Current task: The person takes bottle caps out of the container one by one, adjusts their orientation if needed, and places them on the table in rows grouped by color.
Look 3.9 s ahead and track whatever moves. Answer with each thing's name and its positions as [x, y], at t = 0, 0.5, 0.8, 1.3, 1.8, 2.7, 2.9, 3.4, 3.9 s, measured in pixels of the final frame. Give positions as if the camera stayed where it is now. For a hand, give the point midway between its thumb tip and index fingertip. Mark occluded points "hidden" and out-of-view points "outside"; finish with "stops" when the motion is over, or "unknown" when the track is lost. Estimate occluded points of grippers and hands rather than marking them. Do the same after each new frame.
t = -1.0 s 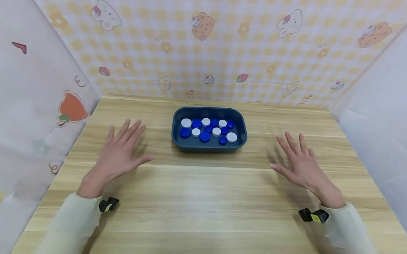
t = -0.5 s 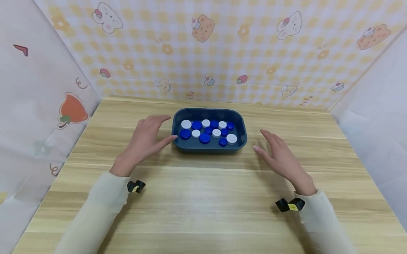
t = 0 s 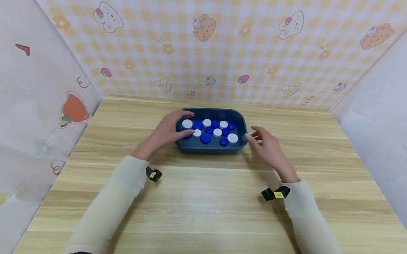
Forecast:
large blue bottle cap: [206, 138] [206, 138] [206, 138] [206, 138] [205, 139] [207, 140] [209, 138] [206, 137] [195, 151]
left hand: [191, 124] [206, 127] [208, 132] [209, 136] [206, 140] [208, 142] [209, 139] [206, 139] [195, 155]

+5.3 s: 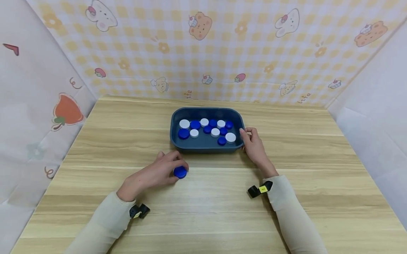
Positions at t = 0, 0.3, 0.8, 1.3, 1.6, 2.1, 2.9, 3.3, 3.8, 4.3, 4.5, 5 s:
white bottle cap: [194, 133] [194, 133] [194, 133] [194, 133] [194, 133] [194, 133] [194, 133] [194, 133] [196, 136] [204, 137] stops
left hand: [181, 176] [181, 175] [181, 175] [181, 175] [182, 176] [194, 140] [197, 125] [197, 128] [197, 136] [204, 138] stops

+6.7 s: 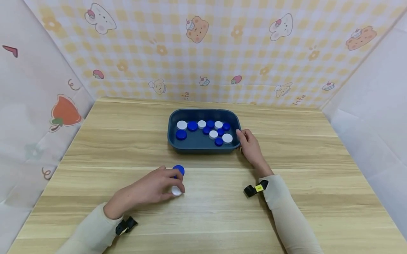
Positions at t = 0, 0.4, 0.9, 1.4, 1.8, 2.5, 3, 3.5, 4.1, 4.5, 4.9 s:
left hand: [176, 197] [174, 197] [174, 198] [174, 199] [174, 197] [176, 194] [185, 147] [197, 120] [203, 126] [203, 127] [200, 129]

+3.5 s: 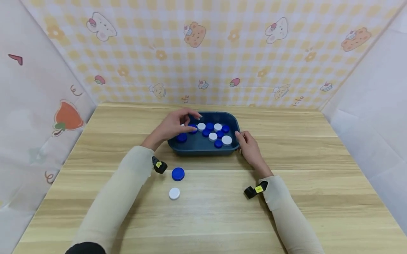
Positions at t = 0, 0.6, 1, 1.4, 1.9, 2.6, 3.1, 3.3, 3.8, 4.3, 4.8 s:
white bottle cap: [202, 126] [202, 126] [202, 127] [200, 131] [201, 132] [203, 134] [203, 148] [199, 159] [189, 186] [186, 193] [185, 194]
left hand: [196, 122] [203, 128] [202, 129] [200, 132] [202, 134] [203, 136] [203, 152] [200, 164] [190, 189] [186, 199] [186, 201]

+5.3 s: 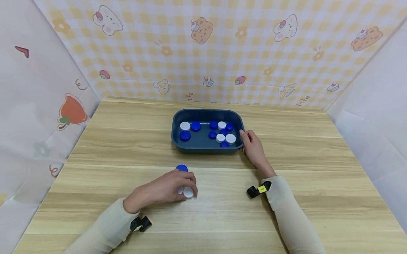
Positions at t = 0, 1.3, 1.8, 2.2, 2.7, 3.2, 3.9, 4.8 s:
left hand: [189, 200] [204, 129] [215, 127] [213, 132] [213, 136] [214, 137] [210, 135] [210, 137]

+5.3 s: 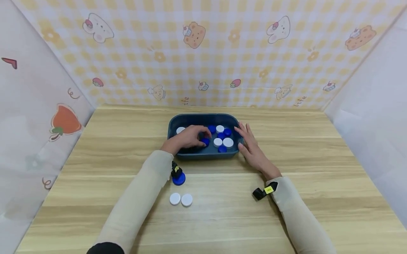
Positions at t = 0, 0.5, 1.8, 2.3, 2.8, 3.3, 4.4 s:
small blue bottle cap: [205, 142] [205, 142] [205, 142] [204, 139] [206, 141] [204, 147] [193, 179]
left hand: [207, 141] [207, 141] [206, 141] [206, 138] [207, 141] [205, 147] [195, 182]
right hand: [235, 136] [234, 141] stops

